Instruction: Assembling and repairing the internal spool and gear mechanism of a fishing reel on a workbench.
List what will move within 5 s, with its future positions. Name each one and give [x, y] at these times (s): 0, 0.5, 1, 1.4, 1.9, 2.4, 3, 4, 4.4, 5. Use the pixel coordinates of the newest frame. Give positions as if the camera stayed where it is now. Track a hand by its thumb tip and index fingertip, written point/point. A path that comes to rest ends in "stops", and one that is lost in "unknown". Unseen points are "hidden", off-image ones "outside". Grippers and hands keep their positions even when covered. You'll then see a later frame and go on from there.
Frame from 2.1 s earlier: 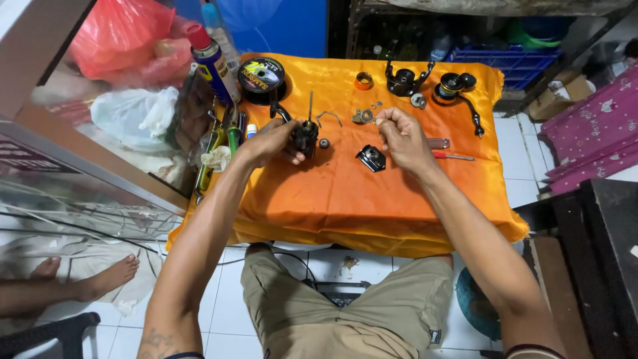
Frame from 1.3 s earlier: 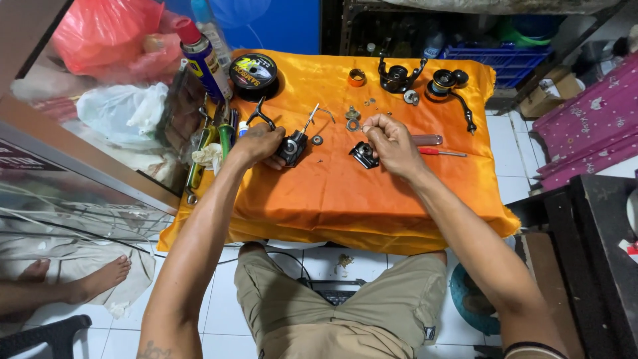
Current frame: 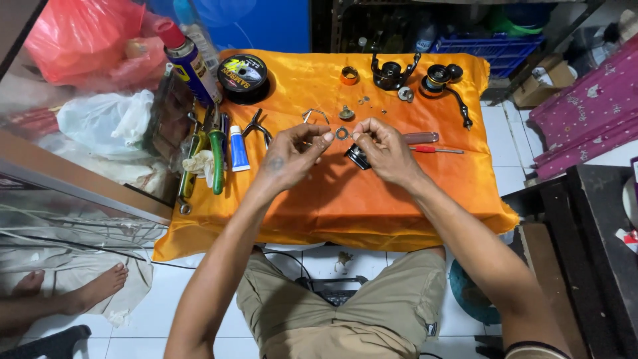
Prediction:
small metal clutch ring with spring: [342, 134] [339, 137] [344, 137] [342, 143] [344, 146] [339, 139] [345, 146] [350, 151] [349, 146] [352, 143]
left hand: [330, 139]/[329, 132] [339, 139]/[338, 131] [340, 142]/[339, 133] [339, 146]/[339, 135] [341, 148]/[342, 139] [338, 139]/[335, 134] [338, 144]/[343, 148] [336, 150]/[341, 140] [344, 153]/[346, 142] [349, 146]/[350, 137]
right hand: [355, 135]/[354, 136] [352, 139]/[354, 136] [352, 144]/[351, 131] [350, 149]/[348, 139] stops

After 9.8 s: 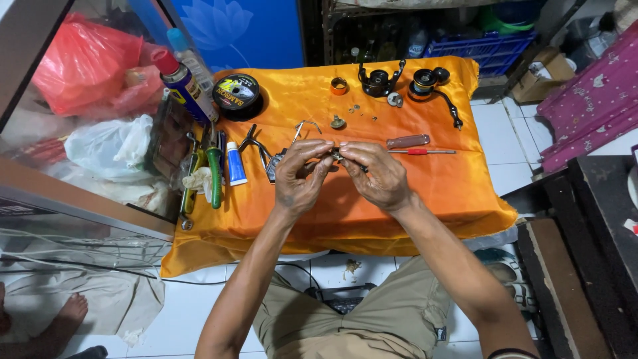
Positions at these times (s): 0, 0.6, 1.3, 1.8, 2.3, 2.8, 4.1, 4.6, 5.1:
left hand: [328, 158]/[330, 143] [333, 161]/[331, 152] [331, 163]/[327, 160] [328, 170]/[326, 168] [327, 171]/[324, 168] [322, 170]/[321, 168] [325, 168]/[316, 155] [326, 166]/[306, 143] [324, 167]/[298, 141]
right hand: [342, 158]/[342, 153] [340, 161]/[341, 154] [341, 165]/[337, 156] [335, 168]/[332, 165] [339, 166]/[334, 161] [336, 165]/[336, 146] [337, 160]/[335, 148] stops

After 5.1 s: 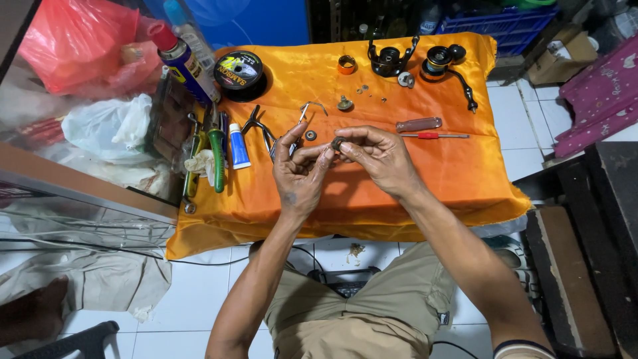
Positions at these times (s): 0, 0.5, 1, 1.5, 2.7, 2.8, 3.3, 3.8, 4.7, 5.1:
small metal clutch ring with spring: [338, 144] [340, 146] [344, 152] [343, 153] [345, 157] [345, 158] [347, 162] [345, 156] stops
left hand: [330, 152]/[303, 124] [335, 157]/[301, 126] [337, 161]/[304, 130] [336, 159]/[306, 128] [333, 162]/[309, 127] [335, 163]/[310, 129] [340, 167]/[300, 119] [335, 162]/[302, 119] [330, 159]/[328, 146] [328, 158]/[329, 147]
right hand: [339, 145]/[338, 129] [343, 149]/[341, 132] [346, 150]/[344, 138] [344, 153]/[342, 140] [346, 157]/[342, 145] [345, 158]/[341, 146] [350, 164]/[347, 152] [348, 158]/[344, 143] [346, 160]/[344, 144] [340, 167]/[339, 144]

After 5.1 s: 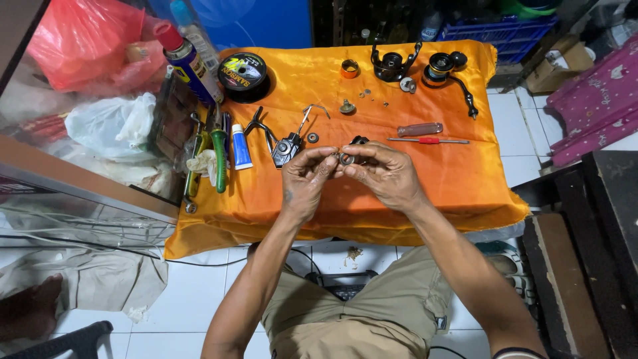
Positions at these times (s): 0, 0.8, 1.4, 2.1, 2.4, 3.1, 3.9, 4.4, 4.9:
black fishing reel body with shaft: [286, 150] [286, 150] [286, 150] [286, 150] [286, 150] [285, 149] [279, 147] [267, 144] [279, 146]
small metal clutch ring with spring: [345, 159] [345, 156] [341, 159] [334, 156] [349, 153] [351, 144] [352, 138] [320, 139] [319, 140]
left hand: [332, 159]/[333, 148] [332, 160]/[331, 150] [327, 165]/[319, 141] [326, 166]/[317, 146] [292, 170]/[282, 150] [300, 160]/[270, 131] [297, 151]/[280, 135] [280, 150]/[271, 134] [290, 156]/[292, 135]
right hand: [344, 168]/[344, 146] [343, 167]/[344, 146] [338, 168]/[340, 148] [333, 165]/[332, 145] [349, 163]/[348, 143] [348, 152]/[349, 133] [350, 147]/[351, 128] [319, 149]/[318, 128] [320, 149]/[317, 127]

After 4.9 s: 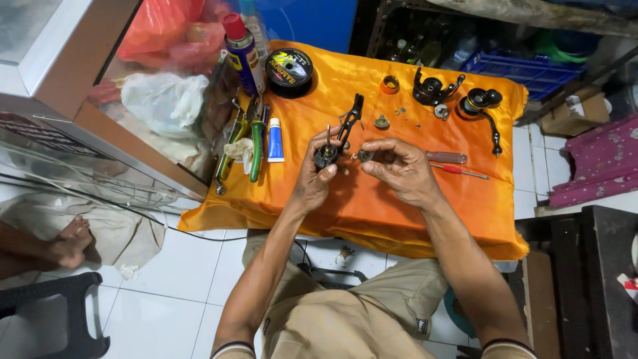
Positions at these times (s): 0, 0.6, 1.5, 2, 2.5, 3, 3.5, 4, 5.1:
black fishing reel body with shaft: [327, 155] [331, 148] [330, 152] [329, 154] [325, 154] [331, 153] [334, 153] [343, 161] [347, 157]
small metal clutch ring with spring: [365, 156] [371, 157] [360, 158] [339, 156] [332, 156] [337, 153] [351, 154] [361, 170] [360, 160]
left hand: [336, 166]/[339, 145] [343, 164]/[345, 143] [342, 169]/[345, 146] [343, 173]/[349, 147] [340, 169]/[341, 142] [344, 169]/[344, 142] [349, 174]/[350, 147] [356, 185]/[359, 156] [362, 169]/[363, 145]
right hand: [364, 164]/[366, 143] [370, 167]/[370, 138] [363, 166]/[355, 146] [347, 162]/[335, 149] [340, 163]/[328, 155] [346, 163]/[334, 157] [360, 157]/[347, 153] [368, 175]/[355, 164] [363, 169]/[357, 150]

